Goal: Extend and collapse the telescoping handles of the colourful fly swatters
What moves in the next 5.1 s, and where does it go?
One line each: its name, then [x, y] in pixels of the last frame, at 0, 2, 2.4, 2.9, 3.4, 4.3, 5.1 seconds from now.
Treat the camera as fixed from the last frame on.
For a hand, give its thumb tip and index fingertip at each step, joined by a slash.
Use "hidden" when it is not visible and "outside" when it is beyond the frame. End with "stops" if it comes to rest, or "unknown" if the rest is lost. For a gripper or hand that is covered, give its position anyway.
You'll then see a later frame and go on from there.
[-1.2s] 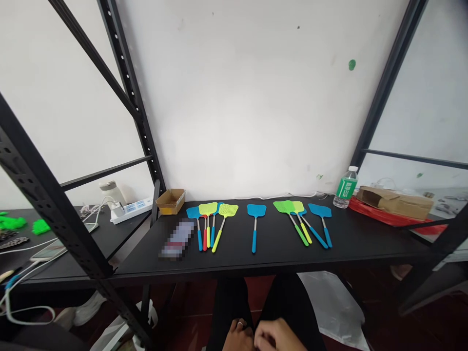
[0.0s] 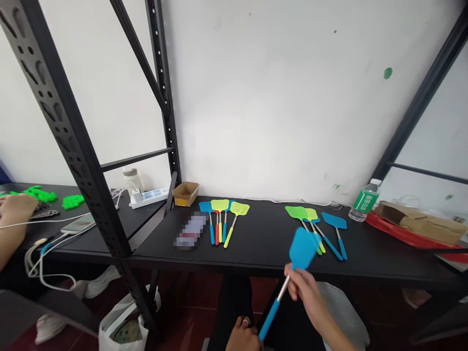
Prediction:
blue telescoping fly swatter: [287, 280] [271, 209] stops
left hand: [260, 346]/outside [265, 206]/[263, 210] [263, 206]/[262, 208] [266, 206]/[266, 204] [266, 206]/[267, 204] [266, 205]/[264, 208] [263, 206]/[264, 206]
right hand: [287, 268]/[284, 279] [273, 196]/[276, 206] [277, 195]/[278, 205] [268, 199]/[274, 211] stops

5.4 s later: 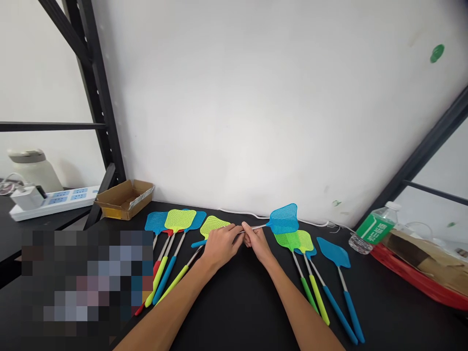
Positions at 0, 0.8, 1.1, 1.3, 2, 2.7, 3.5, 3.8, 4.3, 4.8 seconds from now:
right hand: [243, 222]/[250, 242] [249, 220]/[252, 239] [252, 219]/[254, 238] [253, 218]/[256, 237] [263, 216]/[264, 233] [268, 215]/[269, 231] [243, 224]/[248, 243] [246, 222]/[250, 241] [247, 221]/[251, 239] [248, 221]/[253, 239]

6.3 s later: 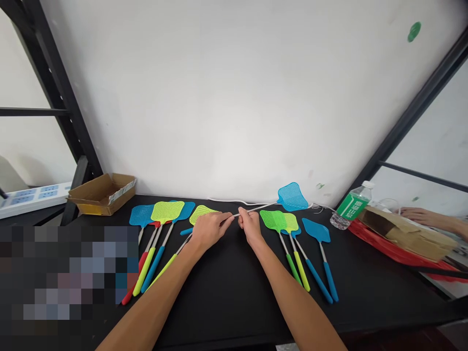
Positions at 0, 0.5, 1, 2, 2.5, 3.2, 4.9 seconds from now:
blue telescoping fly swatter: [249, 211] [248, 212] [252, 209] [260, 214] stops
right hand: [240, 208]/[243, 224] [251, 205]/[251, 219] [238, 208]/[241, 227] [233, 212]/[242, 230] [232, 212]/[242, 230] [236, 208]/[242, 226] [240, 207]/[246, 220]

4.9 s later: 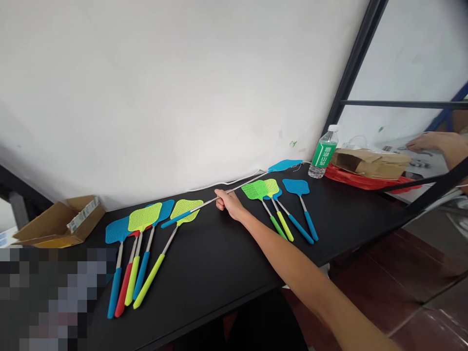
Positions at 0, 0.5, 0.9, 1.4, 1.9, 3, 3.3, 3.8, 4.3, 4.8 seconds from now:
right hand: [215, 190]/[224, 200] [214, 190]/[224, 200] [215, 188]/[225, 198] [213, 188]/[222, 204] [209, 195]/[219, 210] [207, 196]/[215, 214] [207, 197]/[215, 216] [209, 197]/[214, 213] [210, 196]/[214, 213] [213, 194]/[217, 208]

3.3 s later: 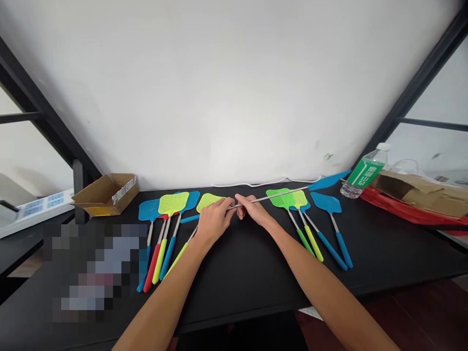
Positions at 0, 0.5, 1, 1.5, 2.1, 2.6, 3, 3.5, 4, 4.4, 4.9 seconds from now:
left hand: [233, 208]/[233, 208] [229, 203]/[231, 207] [228, 204]/[229, 210] [224, 203]/[224, 209] [230, 207]/[230, 206] [231, 206]/[235, 200] [240, 205]/[241, 216] [228, 202]/[222, 216] [226, 201]/[220, 215] [227, 201]/[225, 213] [227, 199]/[225, 214]

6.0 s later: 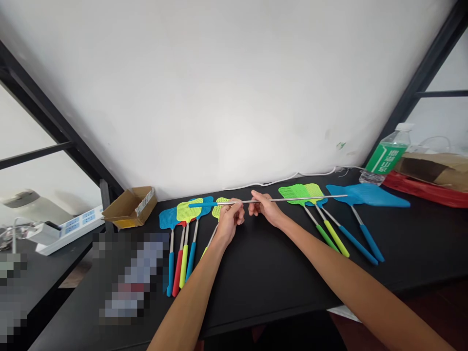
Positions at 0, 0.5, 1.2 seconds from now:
blue telescoping fly swatter: [289, 200] [278, 199] [279, 195]

